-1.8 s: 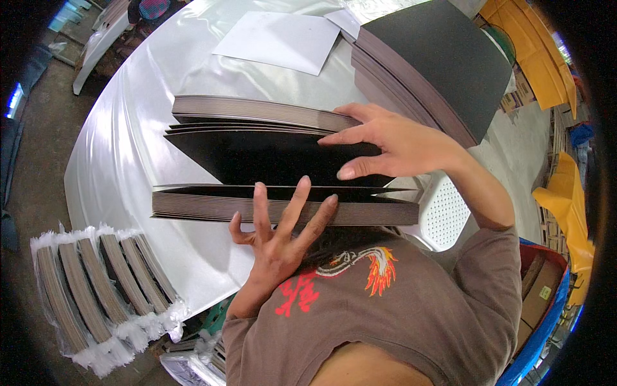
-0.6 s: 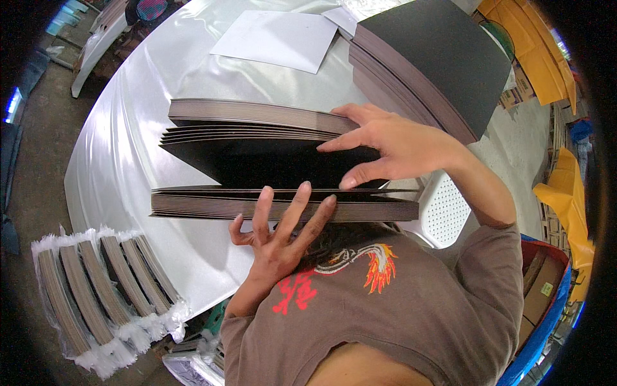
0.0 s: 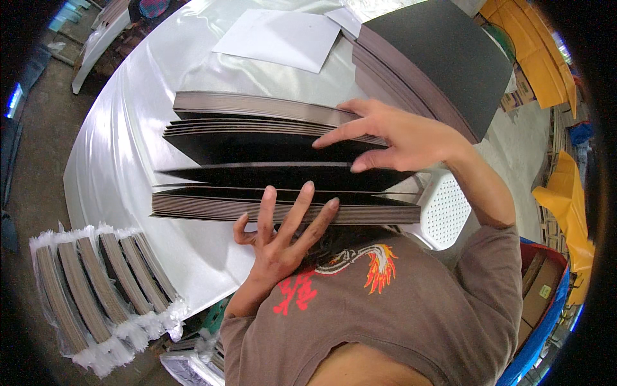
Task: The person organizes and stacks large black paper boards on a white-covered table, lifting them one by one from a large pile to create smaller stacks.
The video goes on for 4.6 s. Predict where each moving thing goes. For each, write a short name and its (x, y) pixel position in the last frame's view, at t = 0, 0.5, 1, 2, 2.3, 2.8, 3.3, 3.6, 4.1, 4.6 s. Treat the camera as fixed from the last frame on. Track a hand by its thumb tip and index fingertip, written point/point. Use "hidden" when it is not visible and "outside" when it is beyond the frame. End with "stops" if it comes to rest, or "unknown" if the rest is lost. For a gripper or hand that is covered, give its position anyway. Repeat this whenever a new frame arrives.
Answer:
stack of black paper boards: (275, 127) (276, 140) (275, 131) (276, 145) (272, 135) (269, 135) (251, 164) (252, 176) (268, 157) (281, 186)
bundle of black paper boards: (284, 206) (286, 204) (287, 204) (285, 210) (284, 209) (281, 211) (260, 257) (254, 276) (258, 263) (258, 263)
left hand: (315, 226)/(330, 207) (320, 222)/(334, 203) (316, 223)/(333, 201) (315, 224)/(333, 201) (313, 222)/(332, 204) (316, 226)/(329, 204) (306, 247)/(259, 251) (273, 280)/(247, 244) (220, 186)/(185, 147) (228, 214)/(201, 202)
right hand: (358, 179)/(330, 144) (359, 169)/(328, 155) (356, 172)/(325, 157) (355, 177)/(326, 161) (356, 180)/(327, 163) (354, 181)/(316, 139) (326, 167)/(289, 118) (329, 171)/(285, 140) (369, 145)/(358, 79) (388, 172)/(416, 84)

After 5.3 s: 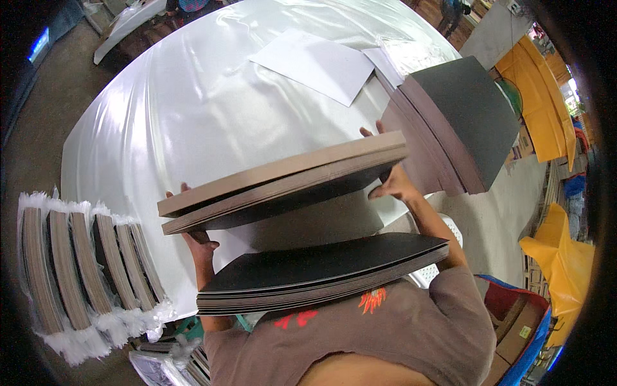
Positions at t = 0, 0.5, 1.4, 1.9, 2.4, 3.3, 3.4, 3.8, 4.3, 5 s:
stack of black paper boards: (289, 185) (276, 185) (231, 148) (224, 148) stops
bundle of black paper boards: (323, 273) (323, 273) (290, 268) (324, 264) (353, 221) (462, 111) (464, 112) (467, 112) (450, 134) (301, 241)
left hand: (223, 240)/(168, 198) (216, 216)/(194, 207) (175, 153)/(176, 167) (205, 238)/(213, 220) (218, 224)/(202, 208) (422, 99)/(399, 97) (426, 102)/(409, 103) (428, 105)/(424, 108) (343, 138)/(344, 137) (198, 285)/(182, 244)
right hand: (366, 202)/(376, 124) (353, 190)/(376, 135) (388, 264)/(357, 240) (405, 254)/(408, 227) (424, 238)/(457, 200) (489, 80)/(482, 87) (488, 77)/(479, 88) (485, 78)/(483, 89) (484, 114)/(480, 117) (393, 240)/(406, 173)

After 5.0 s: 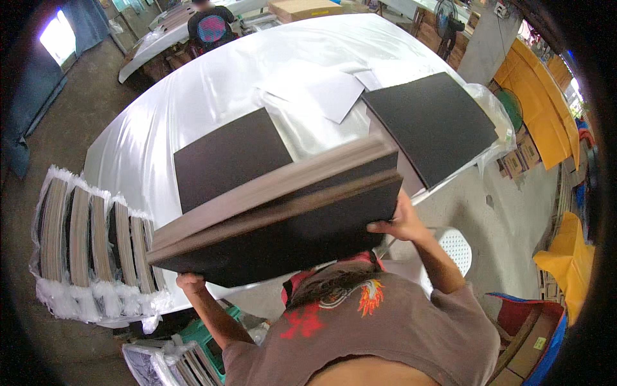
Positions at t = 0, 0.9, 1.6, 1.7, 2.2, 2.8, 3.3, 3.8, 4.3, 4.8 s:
bundle of black paper boards: (284, 230) (270, 247) (258, 245) (258, 245) (259, 250) stops
batch of black paper boards: (270, 191) (267, 237) (256, 237) (255, 237) (256, 237) (243, 216) (238, 203) stops
left hand: (194, 273)/(185, 237) (193, 269)/(183, 255) (275, 259)/(266, 221) (267, 253)/(267, 222) (271, 258)/(273, 231) (274, 260)/(275, 238) (274, 257)/(276, 239) (276, 260)/(275, 236) (271, 259)/(272, 234) (272, 258)/(273, 234)
right hand: (368, 229)/(378, 168) (346, 245)/(352, 197) (362, 208)/(340, 144) (328, 190)/(310, 143) (319, 213)/(287, 191) (306, 193)/(281, 186) (304, 207)/(283, 181) (300, 211)/(276, 182) (293, 195)/(276, 186) (307, 217)/(272, 182)

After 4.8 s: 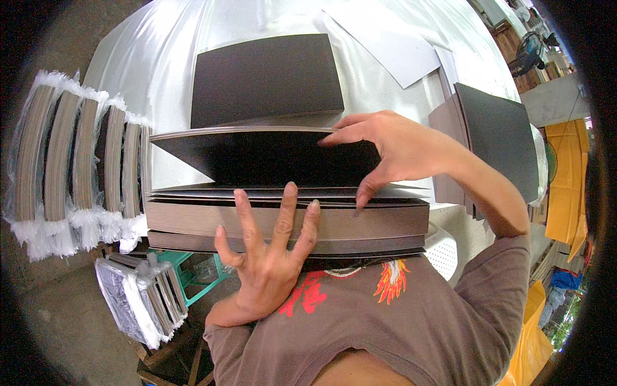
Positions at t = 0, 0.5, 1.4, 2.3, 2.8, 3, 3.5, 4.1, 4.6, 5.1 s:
batch of black paper boards: (275, 154) (271, 156) (271, 156) (271, 142) stops
right hand: (362, 202)/(330, 138) (356, 158)/(321, 151) (353, 174)/(322, 147) (353, 187)/(324, 119) (355, 153)/(319, 135) (347, 176)/(321, 130) (349, 192)/(317, 131) (351, 153)/(319, 127) (352, 166)/(313, 134) (348, 157)/(320, 136)

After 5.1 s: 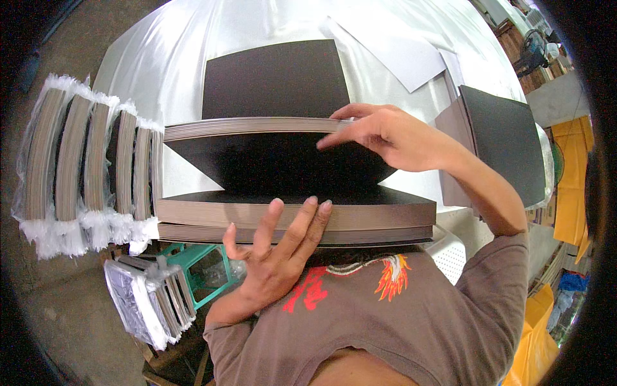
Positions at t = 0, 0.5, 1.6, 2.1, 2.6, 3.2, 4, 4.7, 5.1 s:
right hand: (355, 161)/(327, 141) (356, 171)/(318, 140) (357, 180)/(322, 135) (355, 195)/(328, 133) (355, 180)/(325, 130) (356, 153)/(320, 140) (354, 168)/(328, 150) (348, 175)/(323, 144) (351, 173)/(322, 145)

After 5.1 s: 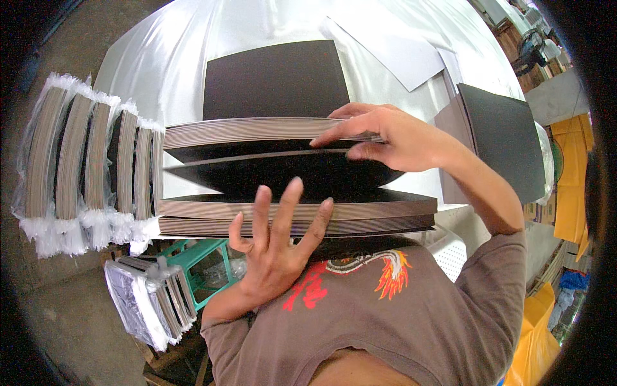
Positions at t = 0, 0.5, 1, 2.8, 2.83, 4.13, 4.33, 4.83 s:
batch of black paper boards: (280, 139) (279, 149) (279, 150) (279, 154) (279, 154) (277, 147) (279, 156) (273, 150)
left hand: (307, 229)/(322, 203) (308, 231)/(322, 206) (309, 228)/(321, 205) (308, 228)/(320, 201) (309, 228)/(320, 201) (310, 229)/(320, 207) (309, 229)/(320, 210) (308, 240)/(314, 216)
right hand: (352, 170)/(323, 142) (354, 187)/(326, 140) (354, 178)/(325, 146) (353, 191)/(325, 152) (353, 190)/(325, 151) (350, 179)/(324, 154) (355, 173)/(327, 159) (356, 172)/(322, 163)

